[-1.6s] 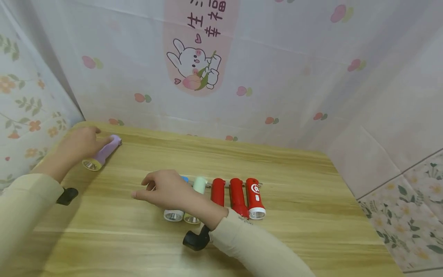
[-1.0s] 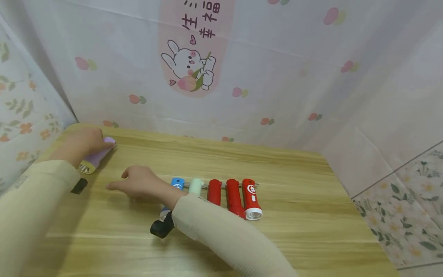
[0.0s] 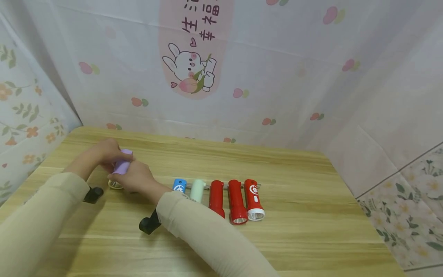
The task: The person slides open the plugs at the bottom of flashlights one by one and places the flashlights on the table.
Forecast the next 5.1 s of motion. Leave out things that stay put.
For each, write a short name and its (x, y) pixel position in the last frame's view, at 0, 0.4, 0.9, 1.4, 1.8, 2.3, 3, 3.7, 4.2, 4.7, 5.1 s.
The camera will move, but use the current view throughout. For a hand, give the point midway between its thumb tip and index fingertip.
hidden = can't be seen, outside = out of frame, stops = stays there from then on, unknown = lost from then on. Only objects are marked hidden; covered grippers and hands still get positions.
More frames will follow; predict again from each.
purple flashlight with yellow rim: (122, 167) (124, 163) (143, 152) (169, 155) (189, 160) (202, 160) (209, 167) (213, 168) (214, 169) (213, 171) (212, 176)
left hand: (127, 162) (130, 157) (151, 138) (176, 135) (196, 144) (206, 146) (213, 150) (211, 151) (213, 153) (212, 155) (211, 159)
right hand: (117, 173) (118, 174) (141, 160) (165, 162) (186, 167) (199, 170) (203, 172) (206, 175) (209, 174) (208, 179) (209, 187)

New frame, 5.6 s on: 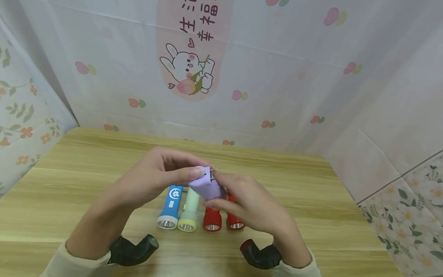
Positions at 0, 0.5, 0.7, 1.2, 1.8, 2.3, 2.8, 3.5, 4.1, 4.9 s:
purple flashlight with yellow rim: (209, 186) (208, 192) (208, 193) (203, 205) (204, 205) (203, 202) (203, 193) (200, 186) (167, 183) (138, 191)
left hand: (208, 174) (209, 179) (208, 179) (201, 194) (204, 196) (205, 191) (207, 177) (204, 171) (172, 161) (148, 169)
right hand: (205, 195) (206, 202) (204, 204) (205, 219) (205, 220) (203, 216) (201, 205) (195, 194) (167, 203) (135, 219)

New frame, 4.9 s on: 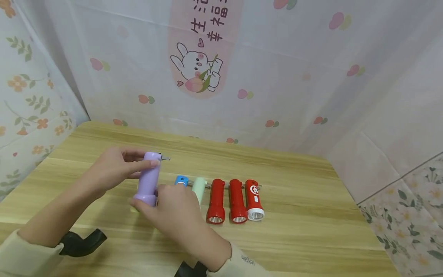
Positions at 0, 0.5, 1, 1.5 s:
purple flashlight with yellow rim: (148, 182) (149, 188) (155, 191) (158, 192)
left hand: (158, 161) (157, 172) (162, 179) (166, 184)
right hand: (145, 207) (140, 219) (148, 217) (150, 214)

